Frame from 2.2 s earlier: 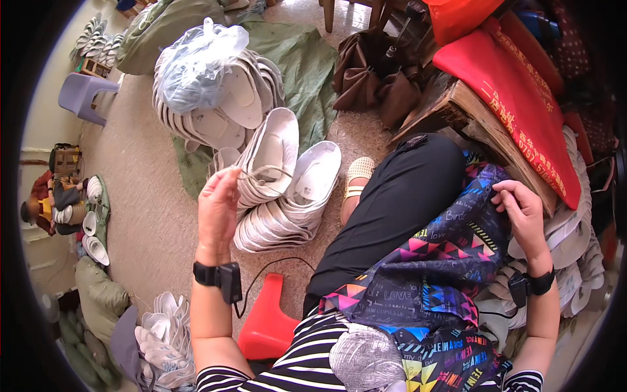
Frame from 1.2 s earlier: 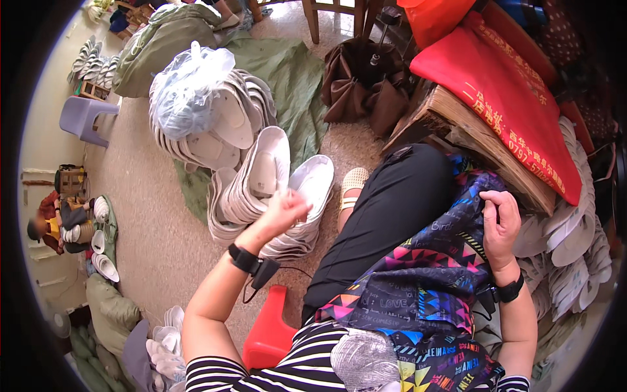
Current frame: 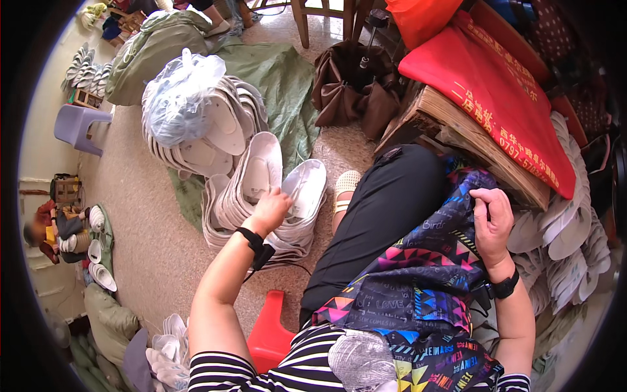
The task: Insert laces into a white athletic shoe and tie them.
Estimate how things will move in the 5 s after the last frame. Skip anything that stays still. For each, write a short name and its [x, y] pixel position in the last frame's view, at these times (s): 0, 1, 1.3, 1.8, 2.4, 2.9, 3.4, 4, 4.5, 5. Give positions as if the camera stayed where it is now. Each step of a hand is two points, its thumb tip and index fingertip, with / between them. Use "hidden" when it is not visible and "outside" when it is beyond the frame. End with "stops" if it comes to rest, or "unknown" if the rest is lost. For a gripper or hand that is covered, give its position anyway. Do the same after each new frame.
nested stack of white shoe uppers: [305, 188] [305, 188] [305, 188] [303, 188] [314, 194] [287, 166] [293, 90] [580, 138] [518, 216] [570, 181]
beige string: [265, 191] [193, 129] hidden hidden hidden hidden hidden hidden hidden hidden
left hand: [283, 206]/[289, 204] [155, 90]/[157, 82] [198, 83]/[193, 70] [307, 217]/[301, 213] [310, 204]/[301, 205] [307, 207]/[296, 197] [292, 180]/[277, 162] [508, 221]/[542, 196] [487, 192]/[490, 167] [475, 223]/[479, 215]
right hand: [479, 199]/[477, 195] [475, 196]/[472, 191] [475, 199]/[472, 194] [478, 203]/[474, 198] [465, 200]/[463, 195] [447, 191]/[446, 185] [437, 177]/[445, 144] [564, 207]/[565, 189] [533, 227]/[526, 208] [571, 226]/[573, 199]

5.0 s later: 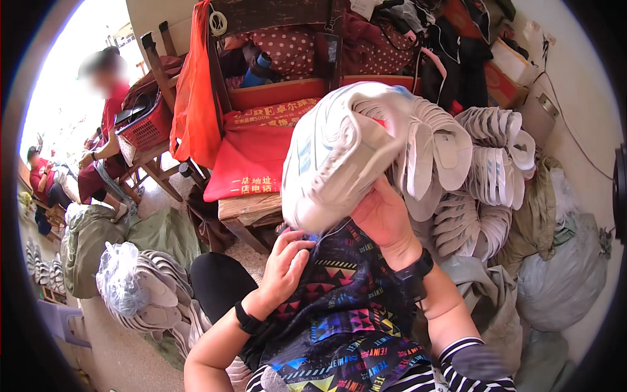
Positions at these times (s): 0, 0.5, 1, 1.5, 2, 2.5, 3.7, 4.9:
nested stack of white shoe uppers: [338, 157] [331, 238] [332, 249] [321, 247] [314, 250] [313, 248] [338, 240] [322, 240]
gray-green woven sack: [485, 294] [485, 294] [485, 294] [485, 294] [485, 294] [483, 334] [471, 299] [471, 299]
left hand: [305, 252]/[309, 244] [317, 233]/[298, 198] [316, 243]/[296, 212] [296, 237]/[281, 209] [279, 238]/[262, 214] [284, 234]/[270, 211] [303, 243]/[298, 214] [335, 277]/[336, 285]
right hand: [383, 176]/[362, 160] [361, 215]/[358, 210] [330, 226]/[335, 195] [412, 271]/[412, 273] [402, 279]/[405, 274] [482, 335]/[485, 331] [406, 233]/[401, 236] [338, 271]/[334, 264]

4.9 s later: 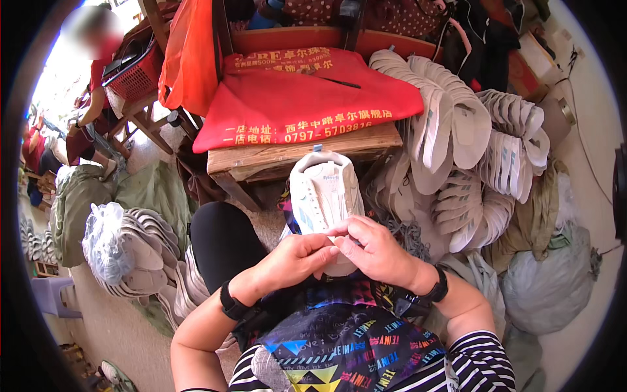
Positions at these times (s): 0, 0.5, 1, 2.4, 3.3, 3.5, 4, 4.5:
gray-blue shoelace: [333, 238] [340, 231] [343, 229] [341, 223] [251, 224] [266, 247] [305, 242] [335, 227]
left hand: [337, 250]/[336, 259] [323, 246]/[329, 229] [326, 248]/[334, 227] [329, 239]/[332, 215] [146, 234]/[143, 230] [119, 294]/[117, 290] [117, 292]/[112, 289] [108, 251]/[107, 245]
right hand: [341, 243]/[337, 236] [354, 230]/[356, 222] [357, 230]/[361, 224] [346, 225]/[353, 222] [381, 230]/[385, 227] [400, 228]/[400, 226] [504, 222]/[506, 218] [501, 224]/[499, 221]

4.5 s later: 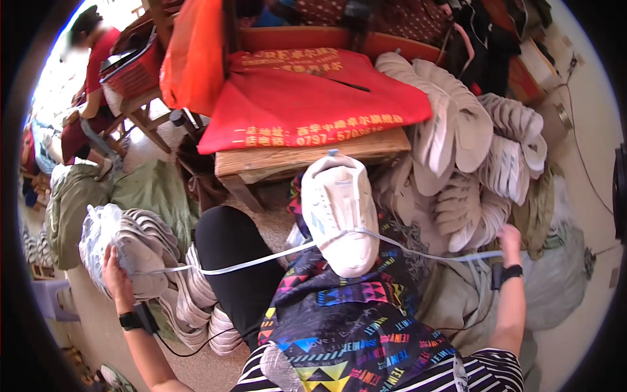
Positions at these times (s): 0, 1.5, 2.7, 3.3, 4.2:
gray-blue shoelace: [345, 232] [351, 234] [329, 239] [331, 234] [350, 201]
left hand: [114, 259]/[112, 252] [333, 239]/[325, 240] [321, 246]/[322, 230] [326, 238]/[318, 230] [353, 210]/[343, 179]
right hand: [503, 225]/[502, 222] [368, 228]/[369, 235] [348, 225]/[335, 203] [350, 224]/[341, 206] [371, 231]/[358, 212]

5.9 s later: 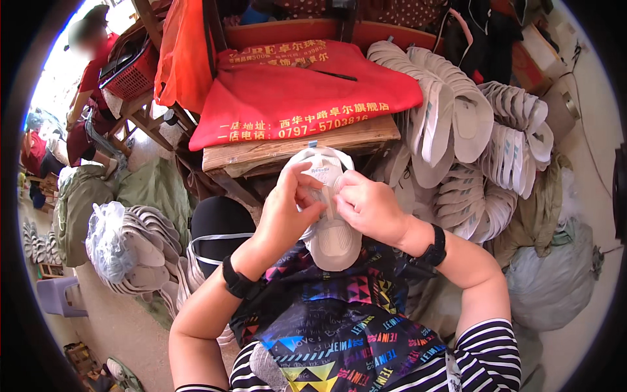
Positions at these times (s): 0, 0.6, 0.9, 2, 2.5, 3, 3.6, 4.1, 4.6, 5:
nested stack of white shoe uppers: [326, 208] [324, 212] [325, 209] [320, 202] [314, 213] [322, 206] stops
gray-blue shoelace: [328, 211] [317, 198] [314, 206] [354, 168] [298, 206] [296, 183] [311, 220] stops
left hand: [320, 204]/[313, 167] [306, 188]/[306, 175] [300, 194]/[299, 165] [346, 242]/[358, 229] [265, 181]/[286, 194] [241, 118]/[267, 129] [308, 241]/[303, 243] [291, 235]/[286, 236] [282, 223]/[281, 221] [289, 233]/[288, 238]
right hand: [338, 200]/[345, 201] [321, 194]/[317, 187] [319, 197]/[317, 194] unknown

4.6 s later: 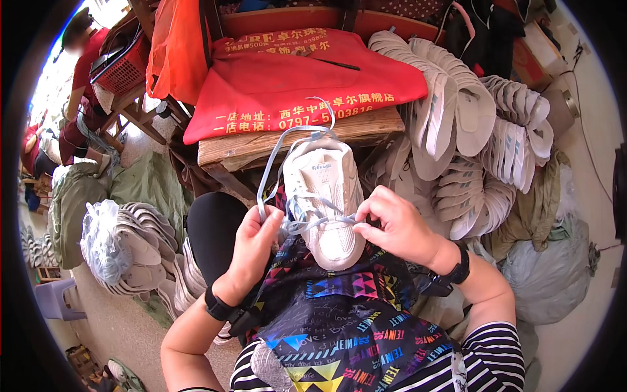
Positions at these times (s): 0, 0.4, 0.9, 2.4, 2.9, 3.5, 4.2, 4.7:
gray-blue shoelace: [315, 220] [317, 217] [319, 221] [280, 158] [324, 212] [329, 213] [330, 218] [334, 218]
left hand: [283, 219]/[282, 217] [291, 229]/[290, 235] [296, 235]/[292, 233] [147, 48]/[199, 45] [127, 176]/[131, 166] [103, 230]/[101, 221] [304, 219]/[299, 225] [313, 224]/[312, 232]
right hand: [360, 227]/[365, 217] [363, 223]/[363, 218] [370, 226]/[369, 224] [332, 227]/[317, 202] [539, 60]/[509, 33] [577, 131]/[574, 126] [362, 210]/[363, 212] [359, 206]/[359, 207]

